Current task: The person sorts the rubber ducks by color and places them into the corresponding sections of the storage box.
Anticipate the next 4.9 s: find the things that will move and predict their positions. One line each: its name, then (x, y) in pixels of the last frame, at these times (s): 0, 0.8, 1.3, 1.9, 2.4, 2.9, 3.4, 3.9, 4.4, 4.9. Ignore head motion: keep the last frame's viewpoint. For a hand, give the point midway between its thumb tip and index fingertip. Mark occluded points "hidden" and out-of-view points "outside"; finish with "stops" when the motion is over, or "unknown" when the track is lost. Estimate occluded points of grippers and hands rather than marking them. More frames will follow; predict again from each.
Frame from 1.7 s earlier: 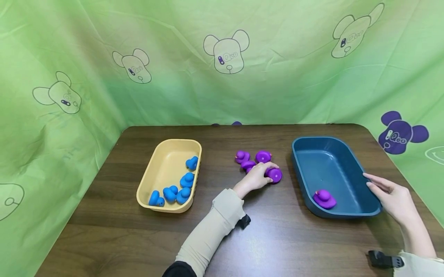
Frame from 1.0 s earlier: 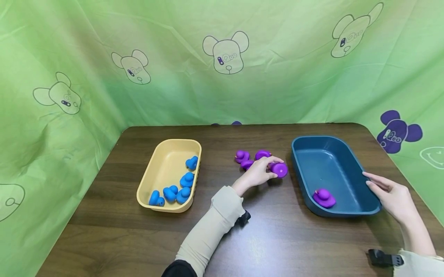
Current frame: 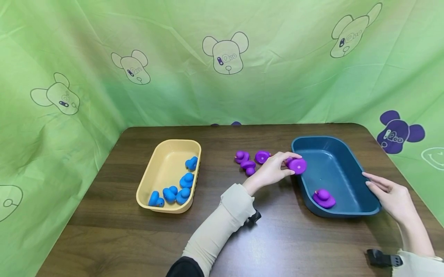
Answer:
purple rubber duck: (297, 165) (314, 172) (318, 174) (321, 174) (328, 179) stops
left hand: (309, 165) (327, 171) (331, 174) (334, 174) (329, 173) (318, 171) (302, 166) (285, 162) (272, 161) (262, 162)

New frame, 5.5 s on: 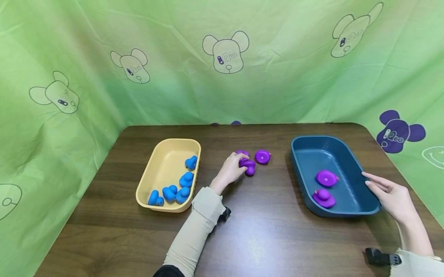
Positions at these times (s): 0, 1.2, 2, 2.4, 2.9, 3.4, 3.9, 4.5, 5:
purple rubber duck: (248, 167) (248, 168) (251, 166) (256, 164) (263, 165) (269, 164) (276, 163) (291, 163) (301, 163)
left hand: (260, 163) (258, 164) (261, 163) (265, 161) (272, 161) (277, 160) (285, 160) (300, 160) (309, 160)

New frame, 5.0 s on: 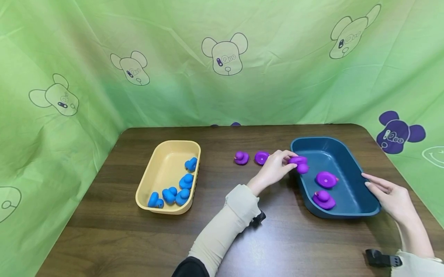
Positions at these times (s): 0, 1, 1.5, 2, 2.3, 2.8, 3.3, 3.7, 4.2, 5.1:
purple rubber duck: (300, 164) (311, 171) (315, 185) stops
left hand: (309, 161) (320, 168) (314, 166) (297, 162) (289, 160) (277, 156) (267, 154) (262, 154) (256, 154) (253, 153)

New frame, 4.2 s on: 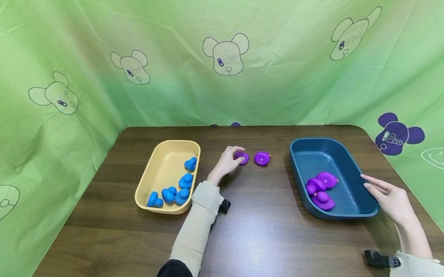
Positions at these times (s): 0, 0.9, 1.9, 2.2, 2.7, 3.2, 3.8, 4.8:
purple rubber duck: (242, 158) (242, 158) (242, 158) (242, 158) (244, 156) (251, 152) (264, 150) (290, 154)
left hand: (256, 154) (252, 153) (252, 155) (253, 155) (255, 153) (261, 149) (274, 148) (300, 151)

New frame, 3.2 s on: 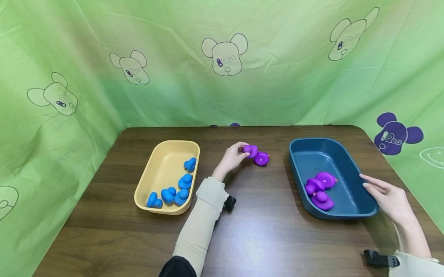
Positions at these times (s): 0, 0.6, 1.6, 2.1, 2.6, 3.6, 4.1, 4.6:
purple rubber duck: (250, 152) (263, 150) (289, 154) (300, 156) (306, 159) (305, 173) stops
left hand: (260, 149) (273, 149) (299, 151) (310, 154) (316, 157) (310, 158) (302, 157) (292, 155)

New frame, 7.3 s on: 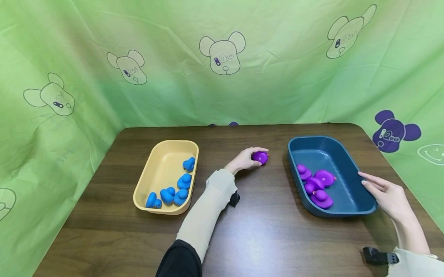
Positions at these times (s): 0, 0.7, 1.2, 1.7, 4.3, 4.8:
purple rubber duck: (260, 158) (260, 157) (260, 156) (265, 159) (300, 151) (300, 153)
left hand: (276, 158) (277, 159) (276, 158) (277, 157) (311, 150) (311, 153)

